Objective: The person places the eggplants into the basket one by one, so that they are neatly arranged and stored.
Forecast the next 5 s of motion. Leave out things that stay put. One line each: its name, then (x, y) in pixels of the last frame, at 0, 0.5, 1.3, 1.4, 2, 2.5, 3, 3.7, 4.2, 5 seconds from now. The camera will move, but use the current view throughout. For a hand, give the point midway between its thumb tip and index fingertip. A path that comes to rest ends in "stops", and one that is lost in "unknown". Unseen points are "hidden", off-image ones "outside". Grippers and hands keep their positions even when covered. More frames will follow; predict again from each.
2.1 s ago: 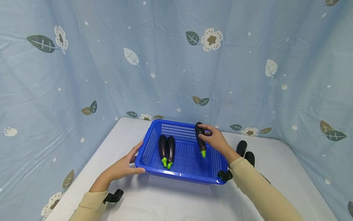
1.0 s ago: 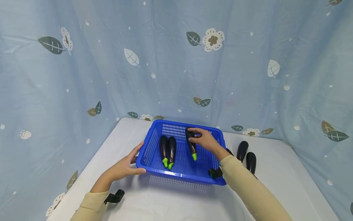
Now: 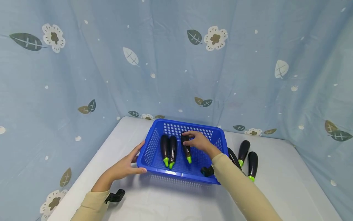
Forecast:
dark purple eggplant with green stem: (186, 147) (186, 156) (182, 159) stops
right hand: (181, 140) (181, 149) (179, 151) (179, 151) (182, 148) (185, 145) (190, 143) (200, 140) (206, 139) (214, 136)

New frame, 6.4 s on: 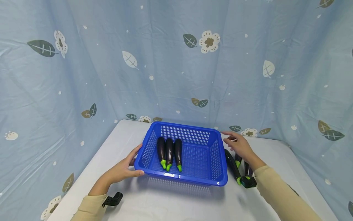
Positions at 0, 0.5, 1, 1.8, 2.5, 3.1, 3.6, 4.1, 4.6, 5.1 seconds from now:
right hand: (224, 137) (227, 141) (230, 144) (237, 148) (244, 151) (249, 153) (250, 156) (250, 158) stops

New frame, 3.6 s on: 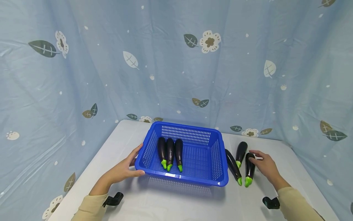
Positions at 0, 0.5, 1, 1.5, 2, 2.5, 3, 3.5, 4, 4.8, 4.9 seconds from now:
dark purple eggplant with green stem: (250, 169) (250, 169) (250, 169) (250, 169) (249, 168) (250, 166) (249, 163) (247, 161) (244, 158) (239, 154) (238, 153)
right hand: (251, 156) (251, 158) (250, 159) (250, 159) (250, 159) (251, 156) (251, 153) (248, 151) (245, 147) (239, 143) (238, 142)

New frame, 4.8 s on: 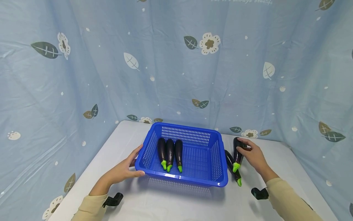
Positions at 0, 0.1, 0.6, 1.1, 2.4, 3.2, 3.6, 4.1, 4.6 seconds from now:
dark purple eggplant with green stem: (238, 154) (238, 153) (234, 151) (232, 148) (224, 142) (216, 140) (213, 139) (209, 139) (205, 140)
right hand: (238, 143) (238, 143) (235, 141) (234, 138) (225, 132) (217, 129) (214, 128) (209, 128) (204, 130)

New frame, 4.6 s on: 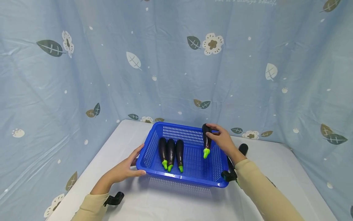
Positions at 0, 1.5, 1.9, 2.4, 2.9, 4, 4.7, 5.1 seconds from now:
dark purple eggplant with green stem: (207, 140) (195, 148) (193, 150) (190, 153) (190, 155) stops
right hand: (206, 130) (191, 139) (190, 141) (187, 143) (185, 146) (185, 148) (190, 143) (195, 140)

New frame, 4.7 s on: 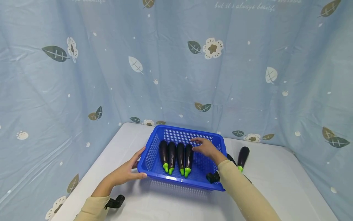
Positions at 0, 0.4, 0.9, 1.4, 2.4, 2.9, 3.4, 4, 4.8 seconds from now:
right hand: (191, 146) (195, 143) (200, 139) (206, 135) (220, 136) (225, 139) (230, 145) (239, 148) (245, 150)

